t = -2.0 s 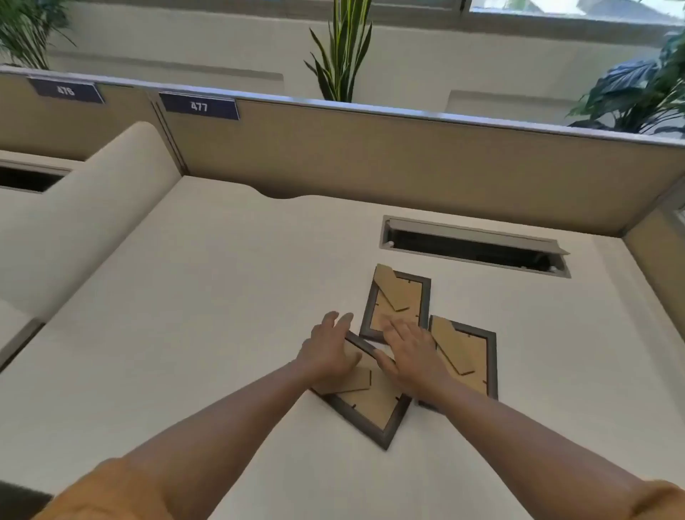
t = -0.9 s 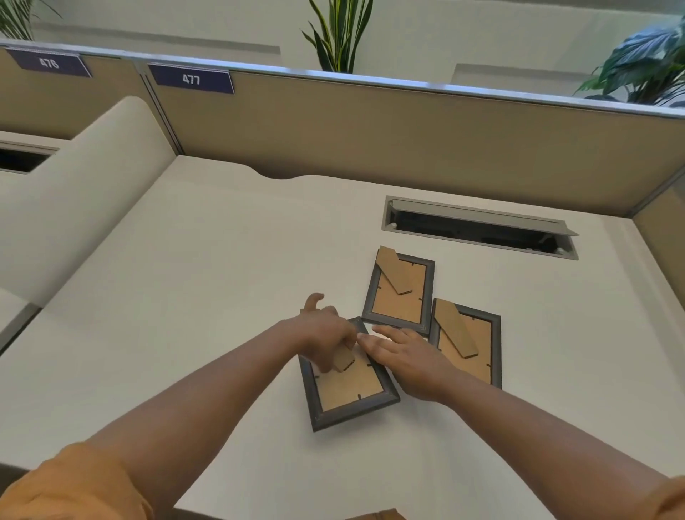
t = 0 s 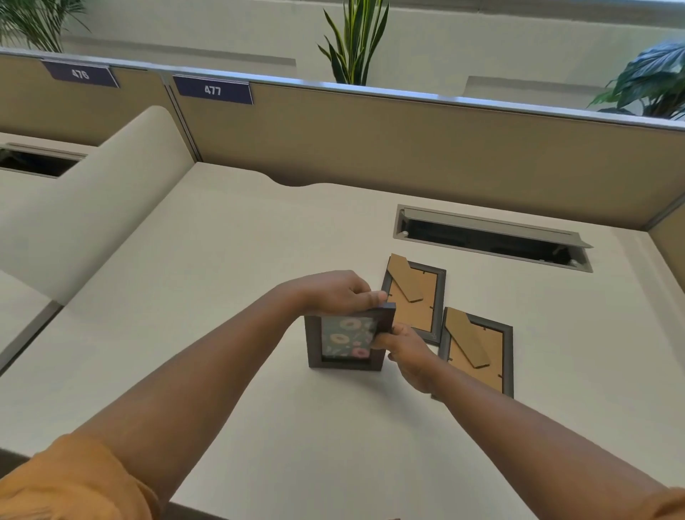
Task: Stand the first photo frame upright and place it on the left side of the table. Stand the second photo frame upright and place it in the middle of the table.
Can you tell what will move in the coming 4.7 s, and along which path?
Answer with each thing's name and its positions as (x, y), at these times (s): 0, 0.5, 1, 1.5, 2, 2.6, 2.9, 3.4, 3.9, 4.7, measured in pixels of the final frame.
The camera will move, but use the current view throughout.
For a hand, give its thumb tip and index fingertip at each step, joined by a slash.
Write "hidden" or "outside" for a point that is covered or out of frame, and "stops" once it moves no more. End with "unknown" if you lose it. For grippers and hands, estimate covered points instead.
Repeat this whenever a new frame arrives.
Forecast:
brown photo frame with donut picture: (348, 337) (340, 328) (337, 332) (338, 324) stops
brown photo frame with birthday picture: (412, 300) (412, 300) (412, 300) (412, 300) (427, 309) (433, 317) (434, 321) (437, 325) (442, 334) (437, 335)
left hand: (385, 295)/(360, 314) (367, 284)/(344, 295) (372, 280)/(347, 291) (427, 341)/(422, 316) (434, 374)/(434, 340) (424, 310)/(421, 302) (420, 297)/(424, 297) (432, 304)/(430, 300) (470, 290)/(447, 295) (455, 294)/(436, 296)
right hand: (367, 342)/(358, 333) (358, 339)/(351, 323) (366, 343)/(359, 315) (427, 366)/(441, 335) (466, 355)/(478, 331) (467, 367)/(445, 337) (469, 371)/(449, 330) (454, 344)/(444, 313) (449, 345)/(447, 325) (441, 343)/(440, 321)

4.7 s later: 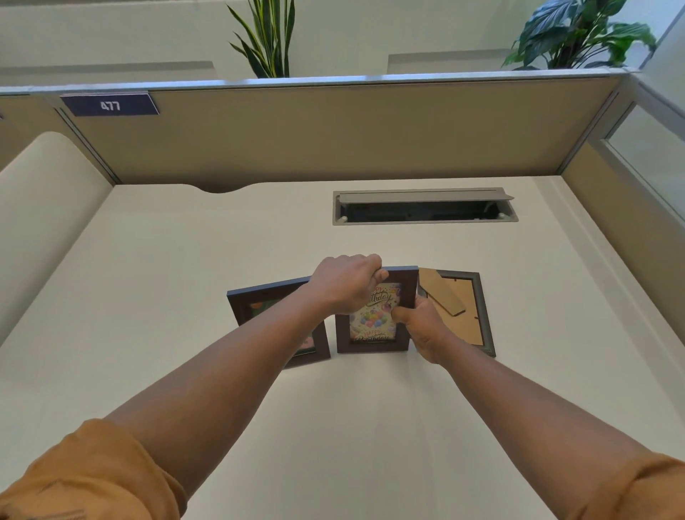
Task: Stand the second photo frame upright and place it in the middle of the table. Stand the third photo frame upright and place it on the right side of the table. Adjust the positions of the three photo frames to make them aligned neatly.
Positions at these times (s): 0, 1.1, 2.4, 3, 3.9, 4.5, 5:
brown photo frame with donut picture: (281, 325) (281, 325) (281, 325) (281, 325) (281, 325) (284, 328) (263, 322)
black photo frame with colorful flower picture: (453, 312) (451, 313) (469, 312) (468, 315) (473, 307) stops
left hand: (386, 268)/(371, 274) (444, 316)/(446, 307) (468, 274)/(461, 281) (470, 274)/(460, 273) (430, 285)/(428, 246) (291, 297)/(297, 295) (270, 286)/(275, 283)
right hand: (388, 318)/(383, 297) (464, 347)/(470, 333) (489, 328)/(480, 311) (483, 316)/(483, 303) (445, 300)/(447, 264) (339, 311)/(325, 277) (287, 334)/(280, 312)

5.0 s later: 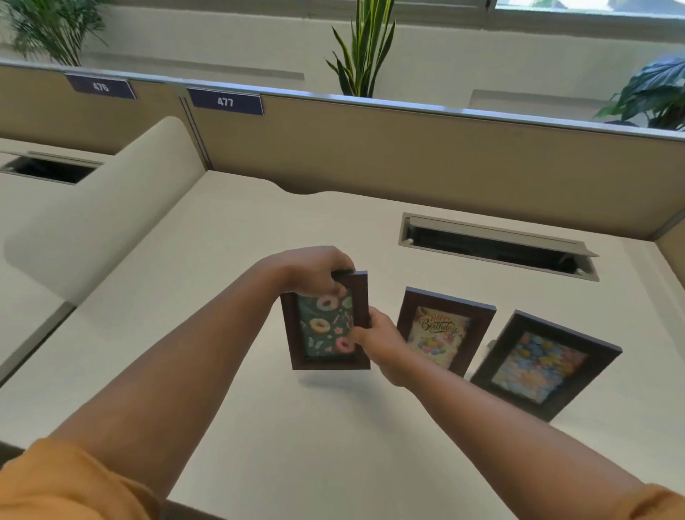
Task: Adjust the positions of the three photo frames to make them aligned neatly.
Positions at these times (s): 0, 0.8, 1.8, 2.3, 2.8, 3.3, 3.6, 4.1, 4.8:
brown photo frame with donut picture: (326, 323) (286, 247) (240, 218) stops
brown photo frame with birthday picture: (440, 337) (440, 337) (440, 337) (440, 337) (440, 337) (430, 334) (429, 337) (400, 297) (332, 253)
left hand: (343, 290)/(348, 288) (244, 197)/(259, 219) (193, 181)/(212, 190) (196, 193)/(192, 198) (296, 212)/(302, 221) (435, 291)/(435, 292) (432, 296)/(435, 298) (396, 254)/(396, 261) (297, 214)/(308, 210)
right hand: (345, 339)/(342, 317) (301, 256)/(299, 245) (254, 223)/(251, 215) (261, 224)/(272, 209) (332, 237)/(327, 245) (438, 273)/(433, 281) (446, 284)/(441, 272) (417, 305)/(415, 288) (343, 254)/(340, 244)

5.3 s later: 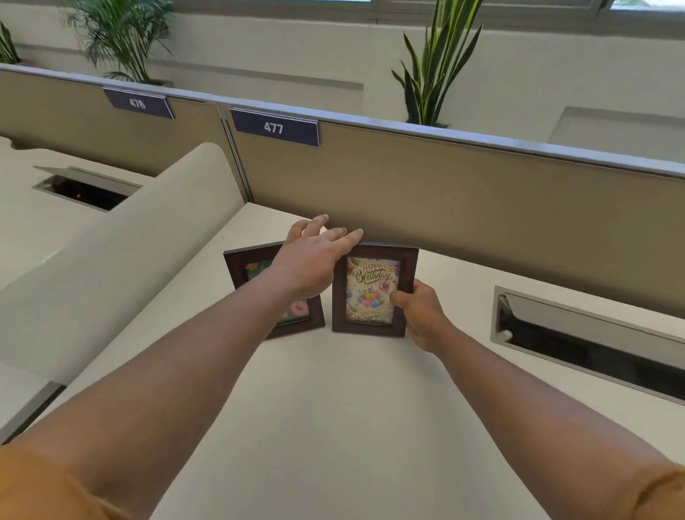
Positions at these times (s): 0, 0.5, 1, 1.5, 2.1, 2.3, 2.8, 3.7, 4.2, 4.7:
brown photo frame with birthday picture: (372, 291) (363, 282) (355, 276) stops
black photo frame with colorful flower picture: outside outside outside outside outside outside outside (483, 335) (447, 287) (446, 285)
left hand: (317, 251)/(357, 223) (313, 253)/(341, 217) (369, 391)/(387, 357) (481, 484)/(489, 448) outside outside outside (448, 304)/(481, 272) (426, 255)/(435, 232) (423, 263)/(435, 227)
right hand: (387, 299)/(384, 283) (375, 289)/(374, 272) (427, 392)/(433, 357) outside/(516, 475) outside outside outside (501, 351)/(504, 337) (460, 300)/(463, 287) (466, 294)/(489, 271)

